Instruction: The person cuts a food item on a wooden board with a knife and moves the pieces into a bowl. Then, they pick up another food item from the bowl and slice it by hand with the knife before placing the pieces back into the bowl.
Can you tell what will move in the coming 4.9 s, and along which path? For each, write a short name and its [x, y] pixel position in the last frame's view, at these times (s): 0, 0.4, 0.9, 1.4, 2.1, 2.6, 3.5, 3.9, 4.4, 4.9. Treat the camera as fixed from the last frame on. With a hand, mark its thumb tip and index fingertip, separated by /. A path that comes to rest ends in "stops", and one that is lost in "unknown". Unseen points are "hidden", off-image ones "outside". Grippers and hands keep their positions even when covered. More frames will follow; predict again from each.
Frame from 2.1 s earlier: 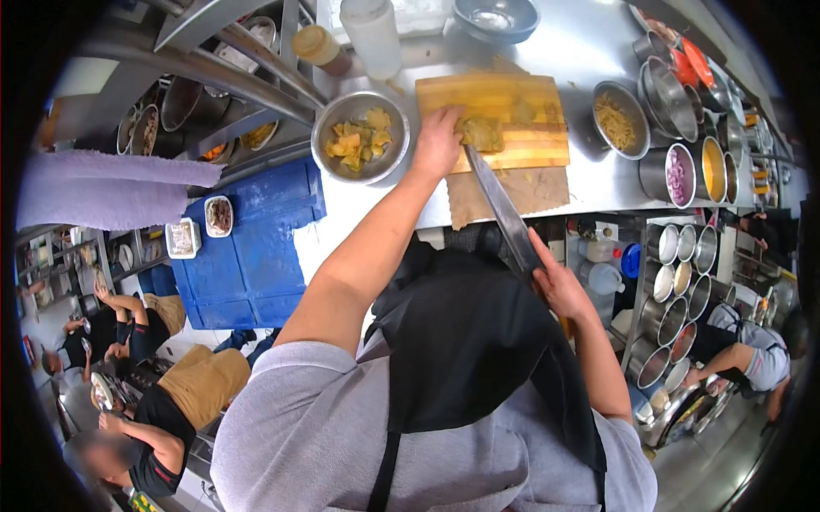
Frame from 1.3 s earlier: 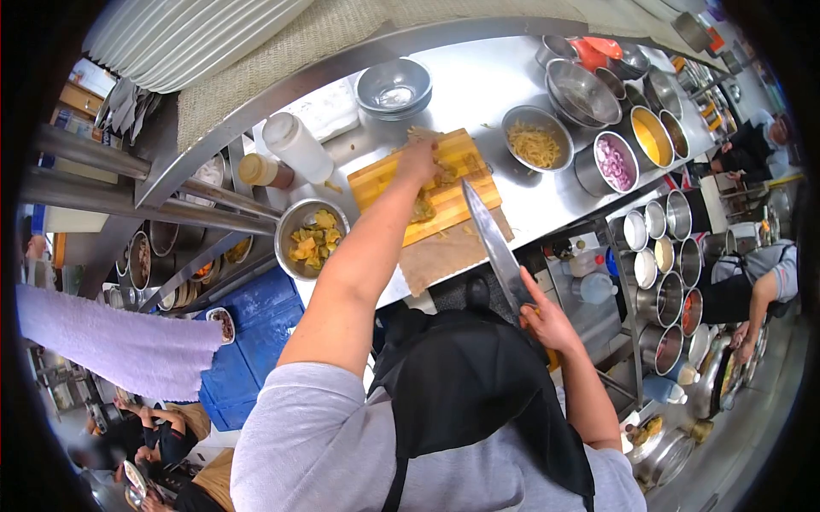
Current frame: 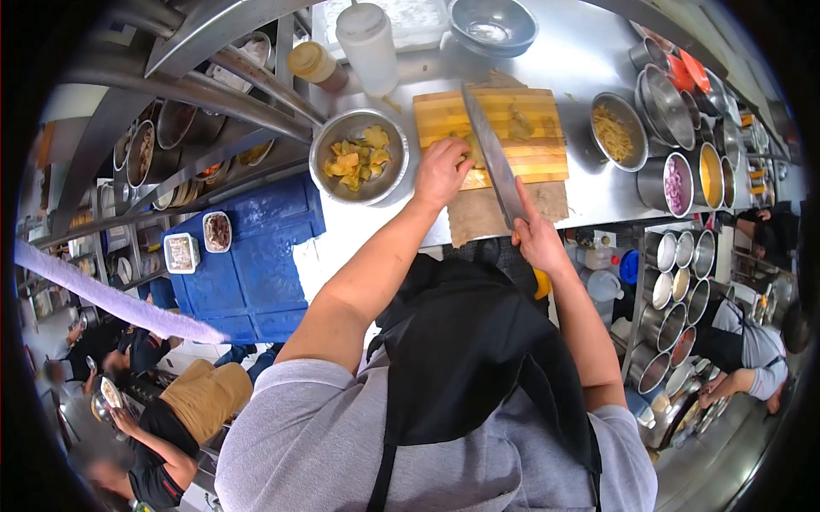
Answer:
large knife with yellow handle: [500, 173] [490, 152] [492, 169] [515, 235] [561, 248] [545, 203] [506, 182] [498, 162] [491, 159] [497, 197]
yellow-green pickled vegetable chunk: [470, 151] [469, 152] [469, 152] [482, 150] [497, 159] [482, 153] stops
left hand: [469, 162]/[465, 151] [469, 162]/[466, 152] [469, 163]/[465, 155] [467, 160]/[465, 144] [526, 113]/[534, 98] [470, 160]/[470, 150] [472, 163]/[468, 146] [472, 164]/[469, 148] [470, 161]/[468, 154] [466, 162]/[465, 155]
right hand: [520, 223]/[518, 181] [504, 197]/[503, 157] [511, 223]/[509, 182] [538, 277]/[534, 233] [576, 314]/[584, 268] [562, 266]/[566, 224] [529, 246]/[531, 202] [511, 207]/[513, 164] [505, 209]/[506, 166] [516, 246]/[514, 205]

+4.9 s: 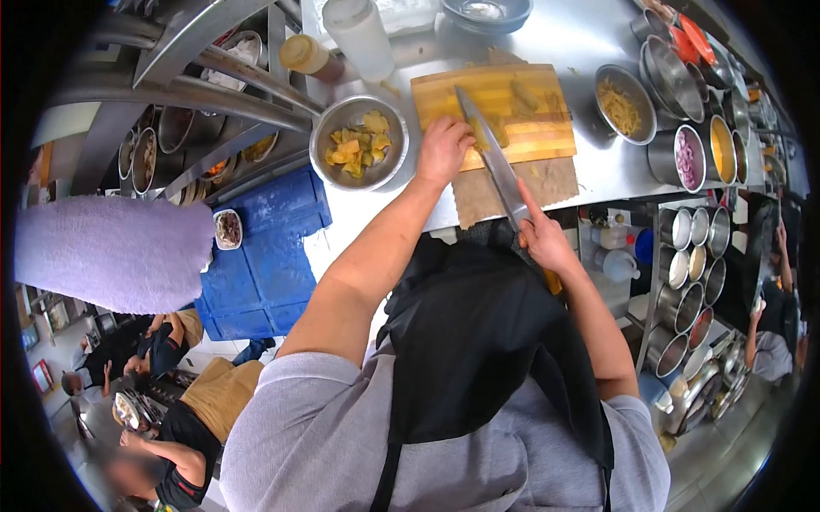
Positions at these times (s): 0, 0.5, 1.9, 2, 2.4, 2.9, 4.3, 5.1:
large knife with yellow handle: [502, 175] [538, 233] [515, 174] [513, 166] [504, 146] [493, 126] [540, 215] [579, 224]
left hand: [469, 142]/[467, 135] [461, 125]/[468, 107] [475, 140]/[472, 124] [474, 139]/[472, 124] [475, 140]/[472, 126] [475, 141]/[473, 132] [472, 134]/[471, 115] [536, 87]/[534, 72]
right hand: [525, 225]/[521, 183] [571, 288]/[564, 243] [541, 239]/[540, 194] [540, 234]/[540, 189] [526, 203]/[527, 159] [511, 166]/[507, 124] [582, 270]/[569, 224] [597, 296]/[602, 251]

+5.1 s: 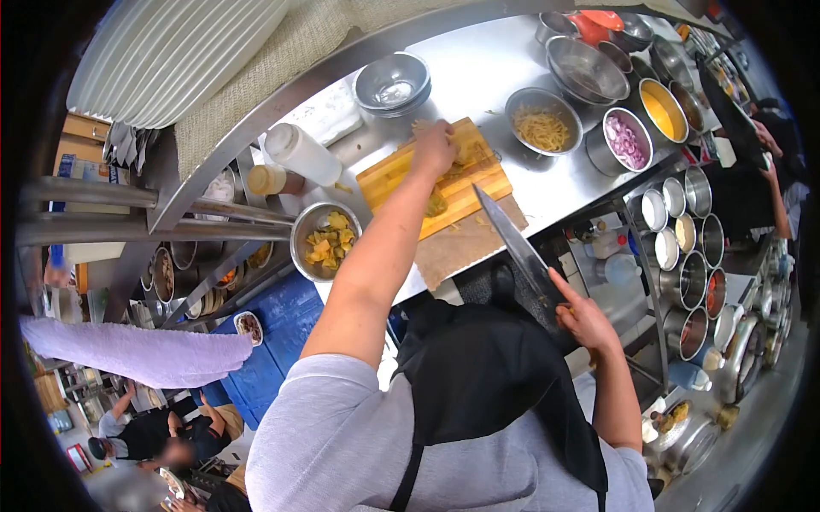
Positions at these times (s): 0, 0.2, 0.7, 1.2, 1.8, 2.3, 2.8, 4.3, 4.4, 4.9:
large knife with yellow handle: [523, 253] [500, 243] [455, 220] [438, 206] [424, 187] [438, 209] [452, 226] [539, 263] [533, 259] [463, 233]
thin pickled vegetable slice: hidden hidden hidden hidden hidden hidden hidden [466, 125] [468, 143] [453, 157]
left hand: [455, 145]/[449, 133] [418, 159]/[414, 153] [422, 213]/[414, 200] [421, 211]/[412, 200] [420, 212]/[410, 205] [413, 208]/[411, 205] [411, 208]/[410, 205] [456, 125]/[461, 118] [454, 135]/[455, 127] [416, 212]/[408, 202]
right hand: [562, 312]/[553, 269] [537, 298]/[525, 257] [498, 268]/[482, 232] [475, 248]/[460, 210] [456, 227]/[443, 191] [474, 246]/[457, 210] [490, 264]/[475, 229] [572, 322]/[566, 277] [563, 319]/[559, 274] [502, 281]/[486, 243]

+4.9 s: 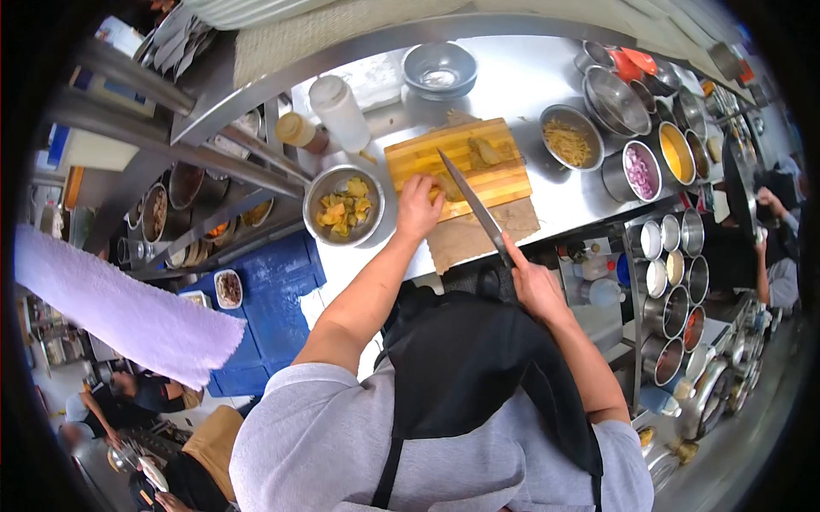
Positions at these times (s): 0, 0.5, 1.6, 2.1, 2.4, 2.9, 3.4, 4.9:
large knife with yellow handle: [487, 221] [466, 194] [462, 196] [478, 222] [500, 256] [494, 220] [481, 213] [466, 195]
right hand: [516, 275]/[507, 235] [500, 245]/[489, 205] [489, 240]/[479, 203] [510, 265]/[497, 227] [539, 304]/[527, 264] [526, 277]/[520, 237] [520, 255]/[505, 219] [494, 225]/[477, 193]

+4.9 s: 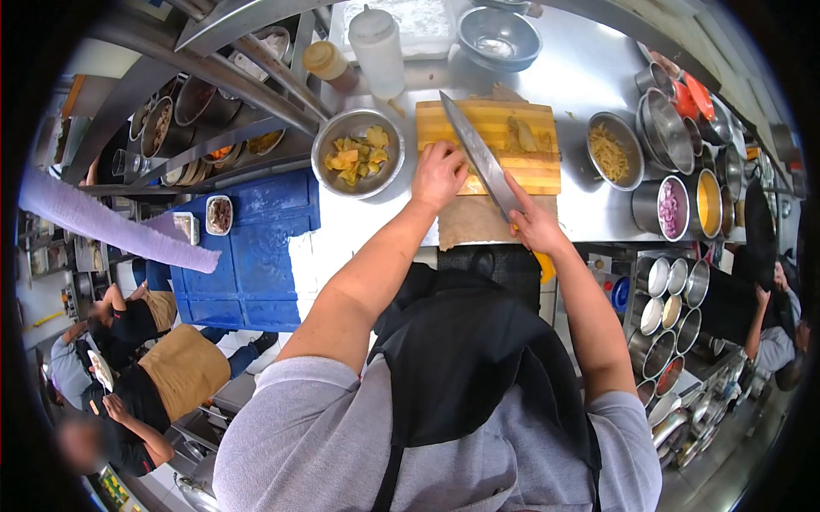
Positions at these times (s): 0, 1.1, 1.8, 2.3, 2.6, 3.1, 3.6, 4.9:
large knife with yellow handle: [493, 175] [515, 240] [510, 239] [519, 240] [512, 235] [496, 234] [485, 221] [594, 270]
thin pickled vegetable strip: hidden hidden hidden [452, 160] [456, 162] [456, 162] [457, 163] [489, 142]
left hand: [464, 166]/[461, 160] [461, 166]/[462, 153] [455, 143]/[456, 136] [455, 148]/[455, 146] [445, 160]/[444, 151] [437, 164]/[434, 158] [438, 171]/[435, 167] [479, 136]/[484, 134]
right hand: [514, 216]/[506, 176] [553, 304]/[545, 261] [546, 307]/[535, 260] [551, 307]/[547, 260] [547, 302]/[533, 256] [531, 297]/[519, 250] [520, 288]/[507, 240] [578, 333]/[602, 296]

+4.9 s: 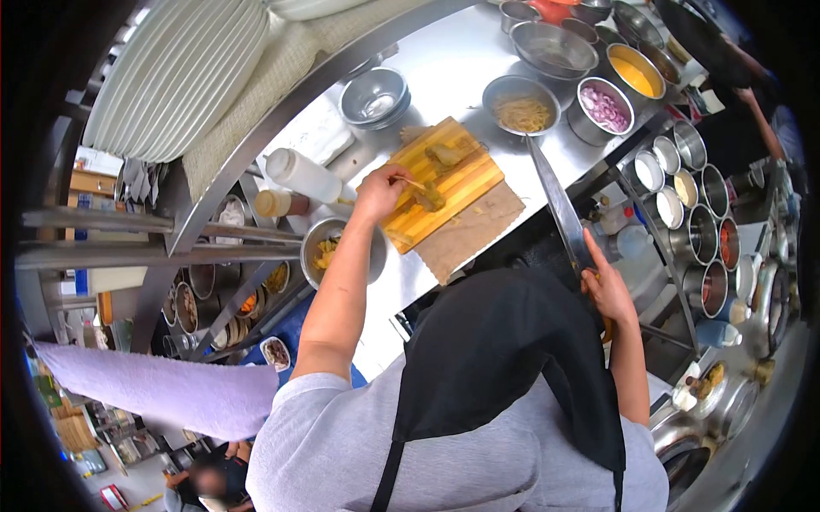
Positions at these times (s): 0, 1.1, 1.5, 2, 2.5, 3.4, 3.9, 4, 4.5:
large knife with yellow handle: [564, 215] [566, 230] [514, 222] [484, 213] [494, 212] [529, 209] [528, 211] [527, 211] [505, 214]
yellow-green pickled vegetable chunk: [429, 197] [429, 197] [417, 198] [398, 191] stops
thin pickled vegetable strip: [413, 183] [430, 154] hidden hidden hidden hidden hidden hidden hidden
left hand: [402, 185]/[406, 180] [417, 172]/[433, 161] [406, 203]/[411, 188] [393, 233]/[397, 219] [413, 214]/[416, 213] [448, 138]/[448, 136] [446, 145]/[448, 140] [440, 168]/[437, 165] [424, 200]/[423, 194]
right hand: [589, 276]/[587, 230] [591, 287]/[589, 244] [554, 269]/[539, 229] [529, 253]/[508, 215] [537, 256]/[519, 219] [562, 261]/[553, 219] [558, 259]/[549, 219] [557, 258]/[548, 218] [542, 260]/[529, 220]

